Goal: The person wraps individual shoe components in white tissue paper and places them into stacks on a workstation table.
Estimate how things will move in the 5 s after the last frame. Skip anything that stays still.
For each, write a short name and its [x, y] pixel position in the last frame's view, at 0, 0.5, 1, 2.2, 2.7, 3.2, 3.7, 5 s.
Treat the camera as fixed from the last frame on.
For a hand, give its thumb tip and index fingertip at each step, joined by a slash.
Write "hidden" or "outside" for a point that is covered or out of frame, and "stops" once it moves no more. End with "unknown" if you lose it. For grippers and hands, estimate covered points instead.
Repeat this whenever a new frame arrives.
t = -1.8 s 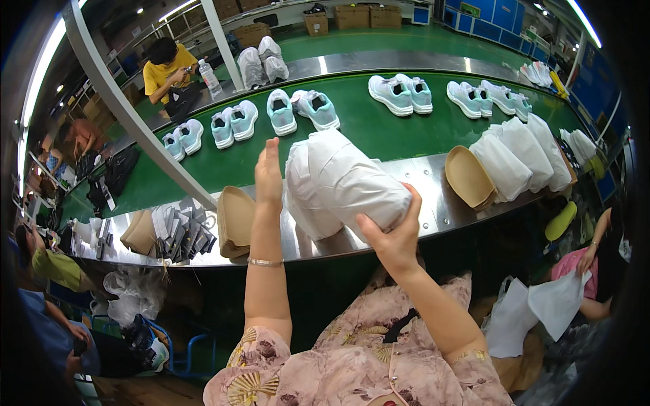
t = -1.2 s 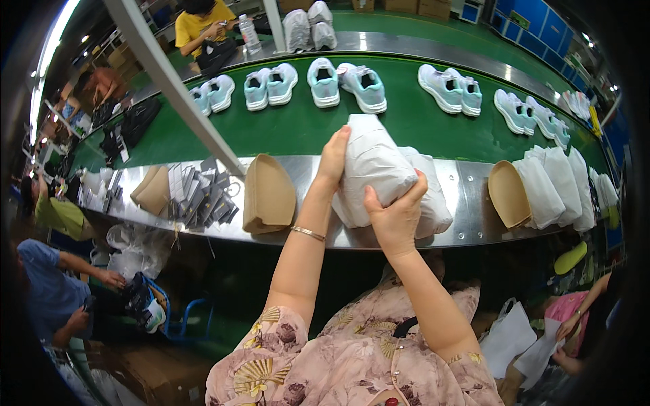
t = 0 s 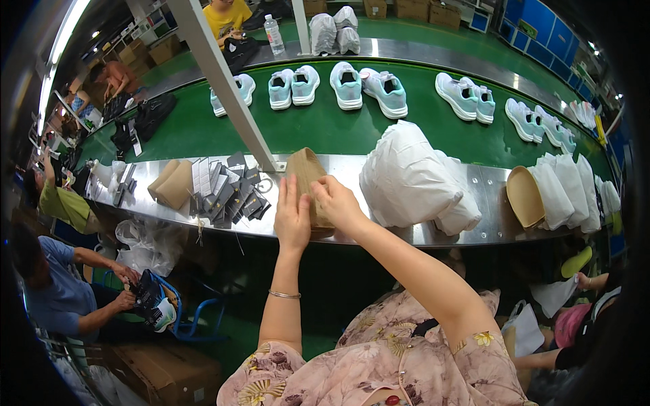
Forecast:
brown cardboard shoe insert: [308, 183] [330, 174] [468, 210] [488, 314] [475, 311] [489, 314] [494, 319] hidden
white tissue paper sheet: hidden hidden hidden [512, 350] [506, 352] [510, 348] [548, 341] [493, 313]
left hand: [305, 195]/[293, 176] [310, 187]/[292, 171] [408, 218]/[403, 178] [482, 295]/[483, 299] [474, 291]/[473, 295] [487, 298]/[486, 301] [489, 311]/[488, 310] [471, 294]/[471, 289]
right hand: [315, 184]/[316, 189] [333, 175]/[336, 187] [500, 213]/[491, 190] [493, 355]/[494, 354] [497, 336]/[499, 348] [498, 354]/[497, 354] [518, 348]/[520, 345] [437, 344]/[440, 339]

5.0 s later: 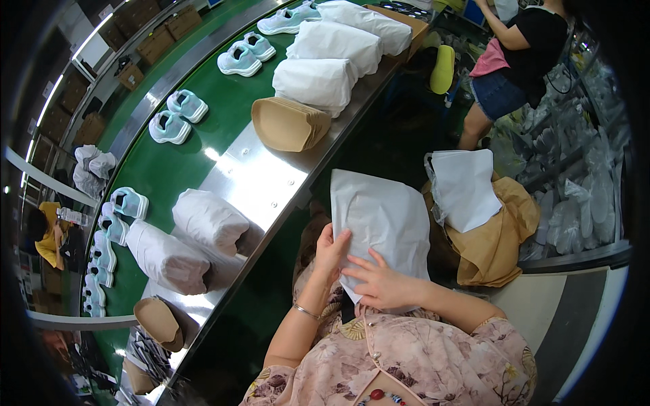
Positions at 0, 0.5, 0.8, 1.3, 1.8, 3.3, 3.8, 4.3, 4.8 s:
white tissue paper sheet: [381, 228] [365, 242] [361, 244] [354, 251] [365, 236] [354, 208] [348, 224] [357, 232] [360, 227]
left hand: [348, 231]/[347, 223] [335, 234]/[335, 221] [330, 233]/[333, 221] [345, 236]/[348, 225] [352, 249]/[347, 247] [326, 212]/[343, 198] [310, 223]/[361, 207] [349, 259]/[367, 221] [365, 259]/[370, 224]
right hand: [360, 303]/[362, 294] [360, 204]/[358, 189] [362, 208]/[365, 190] [364, 254]/[355, 192] [376, 251]/[374, 177] [383, 185]/[362, 190] [383, 205]/[362, 211] [386, 197]/[360, 190] [383, 194]/[363, 186]

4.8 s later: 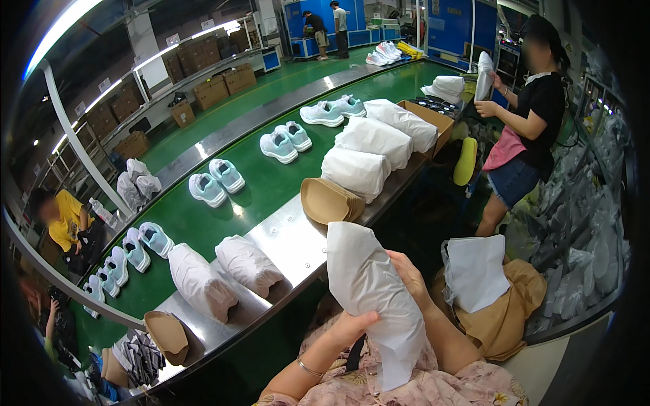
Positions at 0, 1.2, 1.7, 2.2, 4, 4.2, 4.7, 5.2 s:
white tissue paper sheet: [376, 289] [350, 270] [343, 271] [334, 270] [358, 276] [313, 310] [204, 263] [199, 263]
left hand: [377, 314]/[384, 291] [353, 291]/[361, 266] [354, 309]/[368, 271] [356, 309]/[377, 267] [326, 290]/[272, 268] [246, 289]/[265, 273] [151, 263]/[168, 254] [167, 266]/[197, 256]
right hand: [398, 266]/[382, 259] [391, 316]/[401, 266] [386, 302]/[398, 264] [421, 290]/[384, 270] [383, 313]/[409, 271] [353, 340]/[365, 295] [221, 287]/[241, 249] [200, 289]/[220, 252]

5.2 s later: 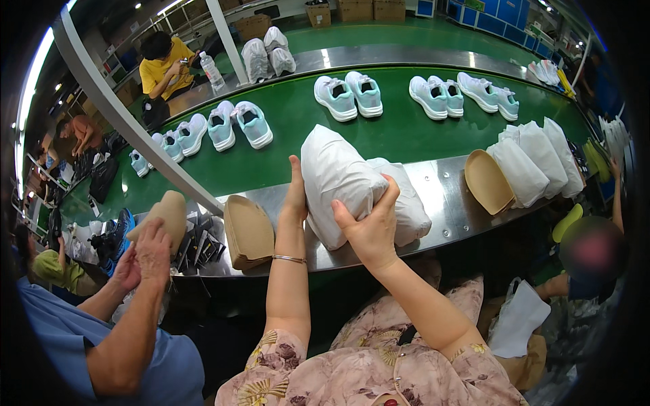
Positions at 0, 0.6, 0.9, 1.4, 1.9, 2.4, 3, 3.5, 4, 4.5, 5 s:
white tissue paper sheet: [341, 173] [343, 186] stops
stack of tissue-wrapped inserts: hidden hidden hidden [568, 143] [568, 143] [568, 143] [539, 148] [538, 143] [555, 126] [478, 144] [451, 165]
stack of tissue-wrapped inserts: hidden hidden hidden [545, 164] [545, 164] [545, 164] [545, 164] [538, 171] [559, 162] [491, 193] [443, 208]
left hand: [288, 155]/[323, 159] [294, 188]/[282, 179] [224, 237]/[216, 231] [272, 250]/[255, 234] [244, 247]/[236, 231] [282, 312]/[263, 282] [518, 131]/[494, 143] [504, 147]/[486, 163] [517, 132]/[517, 137] [425, 160]/[433, 160] [407, 187]/[392, 191]
right hand: [336, 206]/[382, 175] [359, 210]/[413, 168] [379, 248]/[400, 219] [266, 232]/[266, 238] [250, 231]/[261, 235] [554, 166]/[562, 150] [559, 164]/[568, 142] [563, 152]/[554, 150] [582, 149]/[577, 138] [517, 170]/[508, 147] [477, 180]/[477, 170]

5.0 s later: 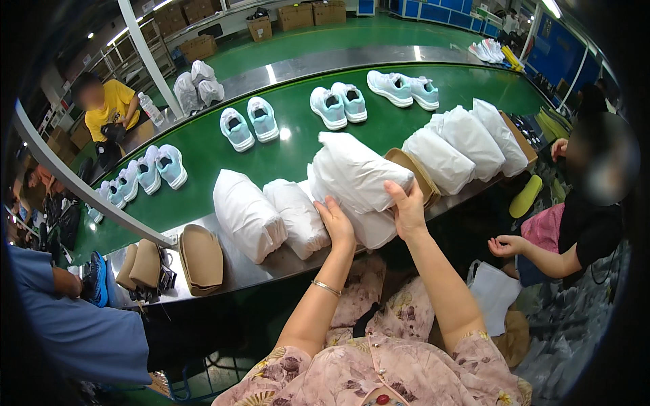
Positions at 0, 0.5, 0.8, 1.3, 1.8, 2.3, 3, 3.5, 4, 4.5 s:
white tissue paper sheet: [247, 213] [247, 213] [247, 213] [236, 221] stops
stack of tissue-wrapped inserts: [364, 171] [346, 169] [321, 214] [281, 210] [278, 204] [280, 208] [291, 215] [291, 218] [289, 207] [290, 203]
stack of tissue-wrapped inserts: [357, 215] [351, 222] [316, 207] [316, 207] [316, 207] [316, 207] [316, 207] [316, 207] [316, 207] [356, 210]
left hand: [327, 197]/[319, 202] [357, 221]/[331, 207] [258, 251]/[239, 228] [244, 219]/[250, 206] [279, 307]/[254, 294] [329, 252]/[280, 248] [328, 254]/[273, 254] [322, 257]/[270, 262] [322, 240]/[272, 237] [339, 262]/[317, 250]
right hand: [388, 183]/[392, 171] [374, 194]/[385, 176] [343, 245]/[363, 219] [285, 259]/[318, 236] [283, 248]/[308, 221] [271, 150]/[286, 141] [254, 184]/[273, 194] [258, 186]/[280, 192] [326, 148]/[324, 125] [376, 243]/[400, 202]

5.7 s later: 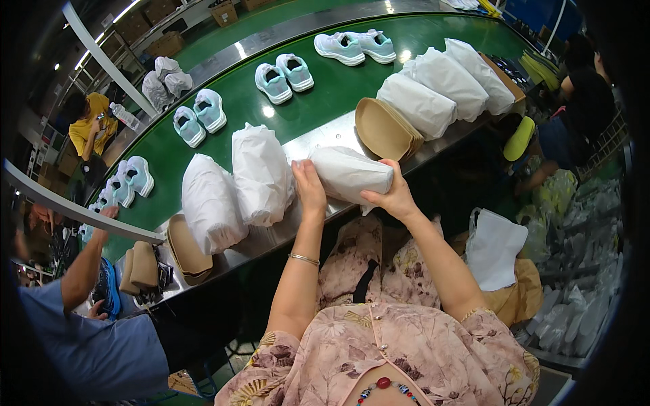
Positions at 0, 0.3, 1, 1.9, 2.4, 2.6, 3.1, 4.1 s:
stack of tissue-wrapped inserts: [262, 175] [262, 175] [262, 175] [262, 175] [262, 177] [263, 171] [268, 174] [288, 178]
stack of tissue-wrapped inserts: [350, 174] [348, 167] [348, 168] [345, 167] [310, 157] [301, 149] [287, 154] [291, 144]
left hand: [306, 163]/[300, 159] [360, 215]/[351, 209] [353, 206]/[354, 202] [344, 222]/[347, 201] [291, 220]/[255, 215] [299, 218]/[270, 208] [247, 176]/[249, 165] [238, 149]/[257, 140]
right hand: [363, 195]/[378, 163] [365, 180]/[380, 160] [372, 175]/[372, 167] [383, 211]/[389, 178] [328, 195]/[354, 164] [318, 188]/[349, 155] [295, 192]/[335, 163] [298, 178]/[333, 147]

